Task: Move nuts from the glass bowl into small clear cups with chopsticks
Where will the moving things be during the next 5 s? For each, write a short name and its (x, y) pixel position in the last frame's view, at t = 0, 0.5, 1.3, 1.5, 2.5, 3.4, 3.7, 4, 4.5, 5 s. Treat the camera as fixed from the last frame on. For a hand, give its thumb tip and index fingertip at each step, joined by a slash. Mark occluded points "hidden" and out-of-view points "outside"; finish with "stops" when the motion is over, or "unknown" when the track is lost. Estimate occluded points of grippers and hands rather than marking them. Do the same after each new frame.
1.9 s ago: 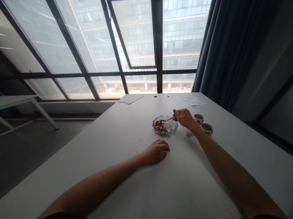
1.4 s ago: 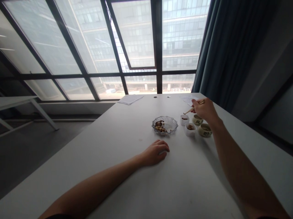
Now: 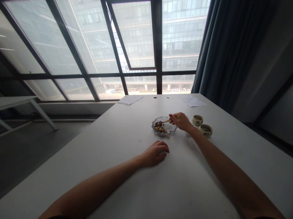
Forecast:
wooden chopsticks: (171, 119) (172, 119) (171, 119) (171, 120) (189, 112) (171, 119) (172, 119) (178, 114) (186, 114) (174, 118)
small dark nut: hidden hidden hidden hidden hidden hidden (162, 124) (167, 117) (180, 119) hidden
right hand: (168, 115)/(170, 121) (168, 113)/(170, 119) (169, 113)/(170, 119) (167, 115)/(170, 121) (186, 104)/(188, 111) (168, 113)/(170, 120) (169, 112)/(170, 119) (176, 105)/(177, 113) (183, 105)/(185, 112) (169, 110)/(172, 118)

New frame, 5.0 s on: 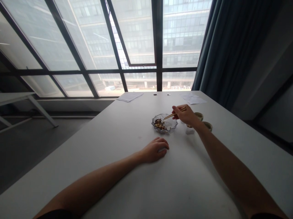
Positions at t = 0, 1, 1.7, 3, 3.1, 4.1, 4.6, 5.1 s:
wooden chopsticks: (174, 114) (170, 120) (170, 120) (169, 122) (169, 122) (175, 115) (175, 116) (176, 114)
right hand: (169, 106)/(172, 114) (164, 120)/(168, 125) (164, 118)/(169, 124) (164, 121)/(167, 126) (163, 122)/(167, 127) (171, 107)/(174, 114) (171, 108)/(173, 116) (174, 105)/(175, 113)

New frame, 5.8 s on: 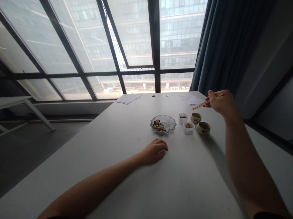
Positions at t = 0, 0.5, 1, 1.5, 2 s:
wooden chopsticks: (207, 102) (207, 103) (207, 105) (181, 110) (173, 119)
small pale nut: (193, 109) (194, 110) (191, 116) hidden hidden
right hand: (207, 91)/(205, 100) (207, 93)/(206, 101) (202, 94)/(203, 103) (178, 100)/(179, 109) (166, 111)/(170, 119)

